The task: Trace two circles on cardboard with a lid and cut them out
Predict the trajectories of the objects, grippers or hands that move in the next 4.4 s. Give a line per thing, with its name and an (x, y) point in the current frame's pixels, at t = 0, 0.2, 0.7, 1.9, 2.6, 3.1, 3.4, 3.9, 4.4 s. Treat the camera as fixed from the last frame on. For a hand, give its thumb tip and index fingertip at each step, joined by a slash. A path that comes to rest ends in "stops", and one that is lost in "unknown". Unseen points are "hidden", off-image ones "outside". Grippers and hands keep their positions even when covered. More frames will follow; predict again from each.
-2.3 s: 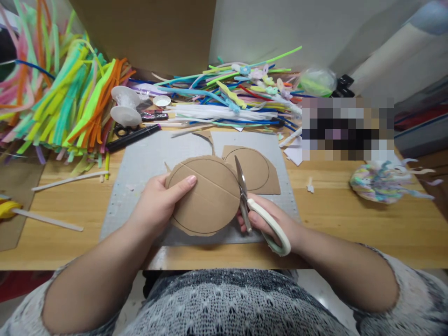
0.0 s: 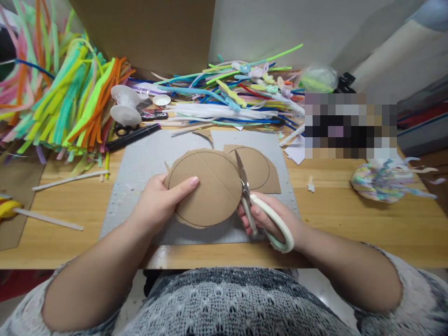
round cardboard cutout: (205, 189) (204, 189) (203, 186) (203, 189) (205, 193) (200, 193) stops
left hand: (203, 178)/(201, 176) (202, 178)/(200, 175) (191, 171)/(195, 170) (197, 177)/(196, 172) (201, 180)/(200, 175) (198, 179)/(197, 175) (199, 181)/(198, 178) (200, 186)/(199, 178) (197, 182)/(196, 179)
right hand: (250, 209)/(245, 218) (247, 209)/(247, 219) (243, 213)/(249, 219) (252, 210)/(239, 218) (249, 213)/(246, 219) (246, 217)/(249, 223) (248, 216)/(245, 221) (248, 215)/(246, 223) (246, 219)/(250, 226)

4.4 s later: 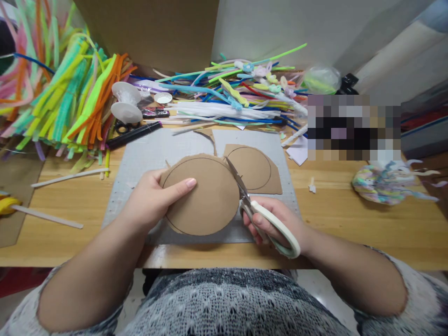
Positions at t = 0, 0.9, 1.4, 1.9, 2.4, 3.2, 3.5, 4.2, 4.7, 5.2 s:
round cardboard cutout: (201, 195) (204, 191) (205, 193) (204, 194) (203, 194) (200, 194) (197, 194) (209, 169) stops
white-handled scissors: (249, 203) (249, 201) (249, 202) (249, 203) (249, 203) (248, 204) (248, 205) (256, 192) stops
left hand: (199, 181)/(198, 178) (202, 175)/(198, 171) (203, 177)/(201, 175) (200, 179)/(199, 174) (198, 180)/(198, 174) (199, 179)/(197, 174) (197, 180)/(196, 173) (255, 323)/(274, 297) unknown
right hand: (248, 220)/(252, 226) (252, 213)/(244, 220) (251, 215)/(243, 219) (252, 217)/(246, 224) (250, 218)/(250, 225) (250, 220)/(254, 228) (246, 223)/(254, 229) (251, 198)/(251, 209) (249, 200)/(248, 209) (251, 197)/(249, 207)

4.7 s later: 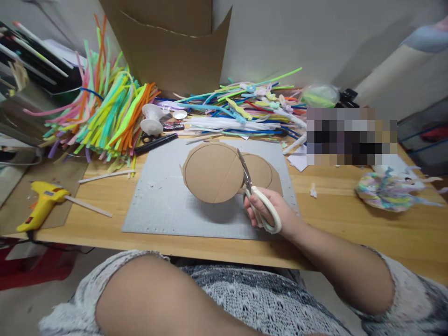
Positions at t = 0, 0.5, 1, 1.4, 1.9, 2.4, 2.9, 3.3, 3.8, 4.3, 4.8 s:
round cardboard cutout: (214, 173) (214, 171) (207, 179) (208, 189) (210, 192) (209, 192) (207, 191) (206, 192) (208, 180) (210, 188) (208, 187)
white-handled scissors: (251, 190) (251, 189) (246, 195) stops
right hand: (244, 195)/(247, 206) (246, 192)/(248, 205) (242, 204)/(245, 212) (247, 207)/(242, 214) (247, 207)/(244, 215) (245, 206)/(244, 216) (244, 207)/(246, 218) (242, 208)/(247, 220) (239, 206)/(242, 213) stops

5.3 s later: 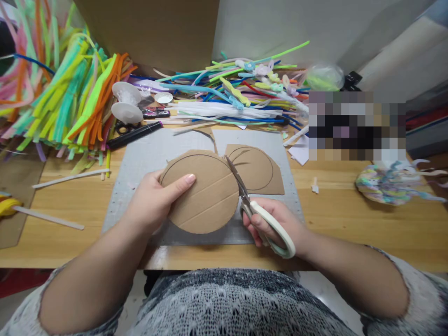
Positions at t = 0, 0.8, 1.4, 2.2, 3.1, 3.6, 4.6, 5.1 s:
left hand: (194, 176)/(194, 173) (204, 181)/(203, 176) (204, 182)/(203, 177) (200, 181)/(200, 176) (203, 179)/(200, 176) (200, 182)/(200, 176) (200, 182)/(198, 178) (197, 175)/(197, 171)

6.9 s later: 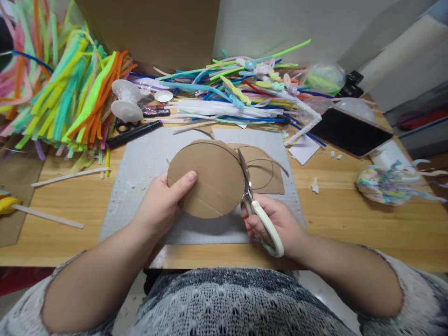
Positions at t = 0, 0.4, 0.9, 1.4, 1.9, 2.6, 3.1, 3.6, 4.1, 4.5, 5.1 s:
round cardboard cutout: (206, 179) (207, 191) (207, 191) (208, 193) (206, 193) (204, 188) (204, 194) (206, 194) (204, 194) stops
left hand: (195, 172)/(199, 167) (205, 182)/(205, 177) (204, 185)/(205, 178) (208, 184)/(206, 180) (207, 184)/(205, 178) (199, 176)/(199, 171) (205, 185)/(202, 179) (208, 183)/(204, 178) (203, 185)/(202, 177) (203, 186)/(201, 177) (201, 182)/(199, 176)
right hand: (244, 219)/(247, 222) (254, 216)/(245, 221) (253, 219)/(245, 222) (253, 220)/(247, 224) (252, 220)/(251, 227) (245, 220)/(246, 223) (252, 221)/(243, 224) (254, 220)/(244, 224) (252, 219)/(245, 223) (250, 220)/(247, 225) (246, 221)/(250, 228)

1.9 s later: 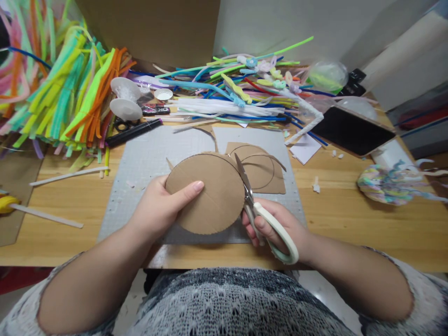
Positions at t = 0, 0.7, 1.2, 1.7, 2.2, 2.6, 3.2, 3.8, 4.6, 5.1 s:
round cardboard cutout: (206, 193) (203, 188) (204, 194) (206, 194) (204, 194) (205, 195) (201, 194) (208, 205) stops
left hand: (207, 184)/(205, 178) (199, 176)/(199, 170) (205, 185)/(202, 178) (208, 182)/(204, 177) (203, 185)/(202, 177) (203, 186)/(201, 177) (201, 181)/(199, 175) (208, 195)/(207, 185) stops

